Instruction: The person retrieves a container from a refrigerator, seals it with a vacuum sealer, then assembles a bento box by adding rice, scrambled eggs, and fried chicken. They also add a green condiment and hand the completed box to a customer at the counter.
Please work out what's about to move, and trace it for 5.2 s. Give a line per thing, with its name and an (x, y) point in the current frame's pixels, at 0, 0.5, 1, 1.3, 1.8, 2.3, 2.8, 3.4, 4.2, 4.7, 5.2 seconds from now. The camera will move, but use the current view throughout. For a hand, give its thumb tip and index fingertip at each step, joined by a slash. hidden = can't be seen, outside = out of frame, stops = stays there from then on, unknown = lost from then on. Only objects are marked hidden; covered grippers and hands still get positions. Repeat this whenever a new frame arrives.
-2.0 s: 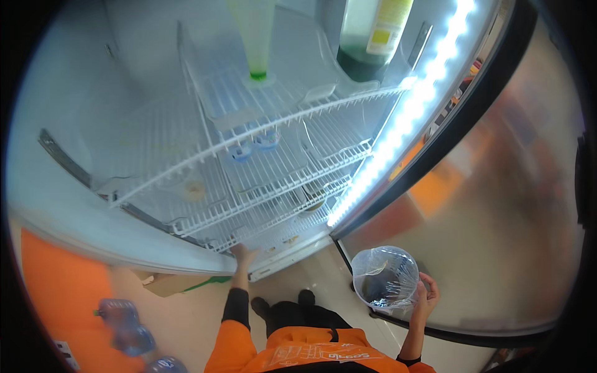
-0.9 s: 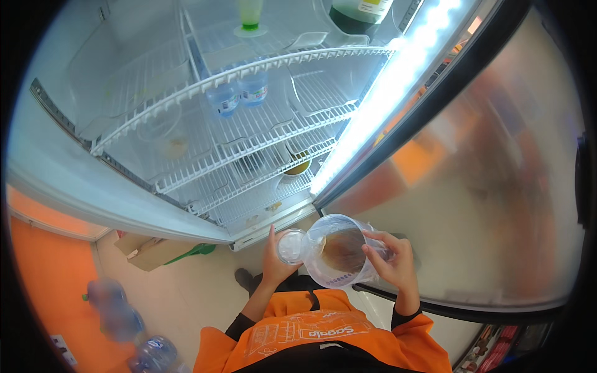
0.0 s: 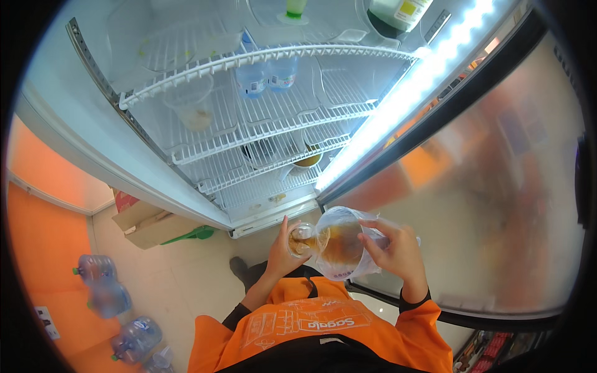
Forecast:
clear plastic drink cup: (303, 241) (301, 240) (293, 241) (272, 243) (273, 239) (247, 248) (199, 277) (191, 274) outside (407, 367) (484, 307)
clear plastic pitcher of tea: (343, 243) (343, 245) (341, 248) (332, 247) (316, 251) (306, 229) (241, 191) (248, 183) (248, 183) hidden hidden
glass refrigerator door: (474, 196) (474, 196) (474, 196) (474, 196) (474, 196) (474, 196) (474, 196) (474, 196) (493, 255) (272, 102) (272, 102)
left hand: (313, 254)/(284, 215) (313, 255)/(284, 216) (308, 255)/(270, 220) (290, 254)/(246, 224) (290, 250)/(247, 221) (269, 253)/(219, 237) (221, 284)/(163, 269) (206, 295)/(168, 241) outside/(334, 363) outside/(425, 351) (477, 316)/(495, 291)
right hand: (363, 237)/(365, 225) (361, 237)/(364, 225) (370, 232)/(370, 219) (358, 232)/(358, 215) (325, 239)/(328, 215) (333, 206)/(330, 195) (247, 191)/(262, 182) (374, 309)/(372, 305) (417, 367)/(414, 346) (414, 365)/(407, 360) (372, 362)/(368, 362)

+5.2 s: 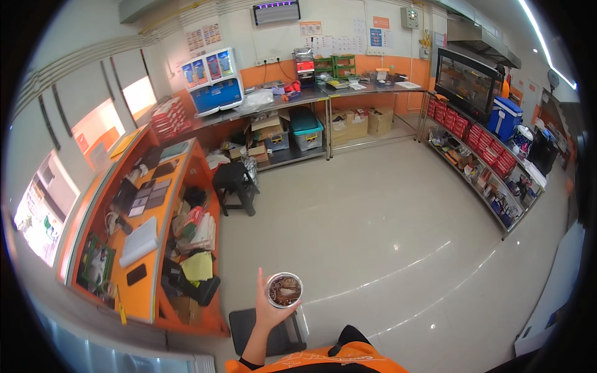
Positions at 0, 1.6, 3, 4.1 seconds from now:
clear plastic drink cup: (284, 291) (293, 89) (304, 72) (305, 79)
metal sliding tray of cup sealer: hidden (308, 62) (309, 73) (307, 84)
left hand: (299, 302)/(260, 269) (297, 93)/(282, 86) (308, 73)/(299, 68) (308, 81)/(302, 78)
right hand: (383, 363)/(383, 364) (348, 134)/(351, 135) (311, 86)/(308, 86) (310, 78)/(311, 78)

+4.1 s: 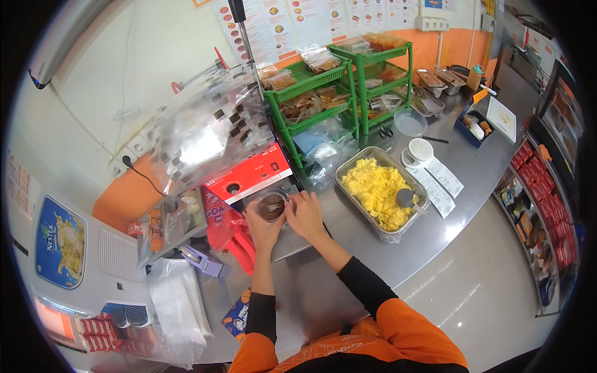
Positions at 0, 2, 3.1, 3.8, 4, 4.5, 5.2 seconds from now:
metal sliding tray of cup sealer: (285, 233) (275, 220) (259, 195) (253, 196) (276, 191) hidden hidden
cup sealer lever with black grip: (238, 11) (238, 11) (238, 11) (238, 11) (238, 11) (233, 11) (284, 90)
left hand: (285, 213)/(258, 201) (186, 159)/(172, 83) (157, 104)/(157, 62) (77, 70)/(98, 56) (120, 282)/(71, 235) (266, 210)/(242, 187) (257, 182)/(235, 152)
right hand: (289, 205)/(292, 200) (267, 248)/(275, 246) (251, 206)/(262, 206) (242, 210)/(239, 206) (268, 205)/(272, 210) outside/(230, 7) (309, 66)/(301, 89)

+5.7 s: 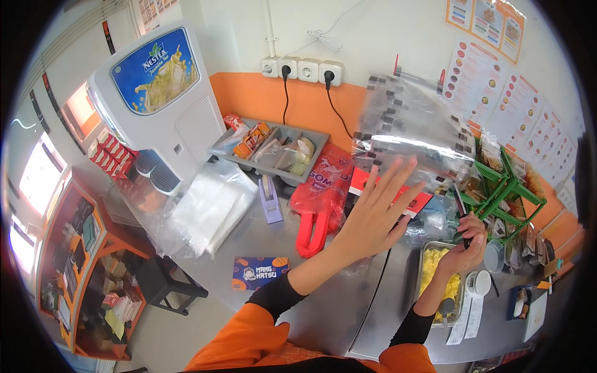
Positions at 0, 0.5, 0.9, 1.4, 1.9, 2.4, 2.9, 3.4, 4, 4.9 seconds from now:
cup sealer lever with black grip: (467, 233) (466, 232) (466, 233) (479, 236) (486, 247) stops
blue and orange printed food box: (260, 273) (260, 274) (236, 259) stops
left hand: (404, 221)/(421, 187) (300, 284)/(287, 261) (260, 278)/(259, 256) (388, 231)/(392, 189) (414, 201)/(428, 165) (413, 202)/(430, 165) unknown
right hand: (480, 236)/(465, 236) (483, 236)/(471, 235) (482, 236)/(467, 235) (470, 227)/(456, 227) (469, 225)/(456, 226) stops

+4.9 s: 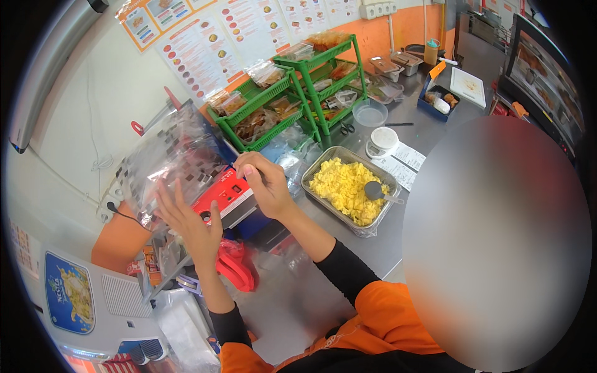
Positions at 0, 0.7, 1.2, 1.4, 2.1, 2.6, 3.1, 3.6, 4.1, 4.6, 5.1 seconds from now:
clear plastic drink cup: hidden hidden hidden hidden (220, 234) (220, 234) (220, 234) (250, 229) (223, 255) (264, 303) (269, 303)
metal sliding tray of cup sealer: (241, 213) hidden hidden hidden (241, 233) (248, 248) (244, 244) (244, 244) (257, 239) (246, 238) (234, 217)
cup sealer lever with black grip: (250, 168) (188, 61) (170, 52) stops
left hand: (212, 202)/(176, 179) (209, 193)/(184, 163) (200, 209)/(173, 183) (207, 185)/(186, 154) (180, 167)/(158, 144) (164, 139)/(156, 124) (207, 258)/(191, 246) (263, 238)/(235, 223) (239, 261)/(219, 249) (283, 306)/(258, 297) (287, 311)/(261, 305)
right hand: (245, 169)/(243, 173) (205, 36)/(206, 48) (265, 120)/(257, 122) (295, 198)/(288, 204) (284, 229)/(270, 228) (294, 246)/(283, 248) (278, 222)/(268, 223) (266, 227)/(262, 215) (284, 265)/(284, 272) (272, 252)/(279, 266) (241, 226)/(242, 226)

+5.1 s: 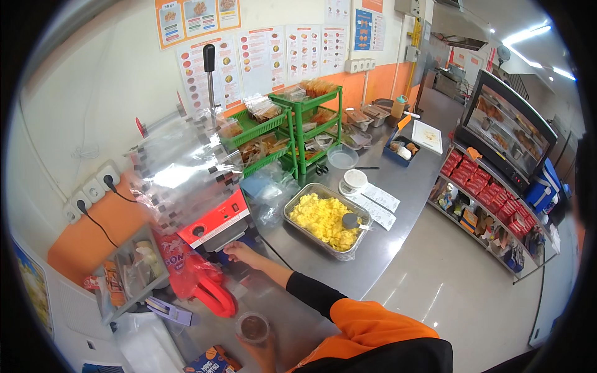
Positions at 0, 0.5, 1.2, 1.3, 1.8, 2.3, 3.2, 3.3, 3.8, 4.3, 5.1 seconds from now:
clear plastic glove: hidden hidden (330, 141) (334, 142) (406, 217) (464, 270) (537, 255) (535, 253) (542, 227) (551, 222) (557, 216)
left hand: (271, 337)/(242, 331) (367, 316)/(378, 286) (375, 223)/(377, 221) (359, 233)/(360, 230) (398, 225)/(385, 211) (461, 260)/(461, 257) (532, 260)/(536, 255) (532, 255)/(536, 251) (542, 234)/(542, 232) (550, 229)/(550, 229) (557, 220)/(556, 218)
right hand: (224, 250)/(223, 250) (269, 239)/(272, 242) (333, 151)/(330, 147) (338, 147)/(336, 143) (413, 203)/(406, 199) (469, 261)/(457, 262) (537, 260)/(534, 259) (540, 257)/(534, 255) (545, 231)/(538, 230) (556, 225)/(550, 222) (561, 215)/(557, 216)

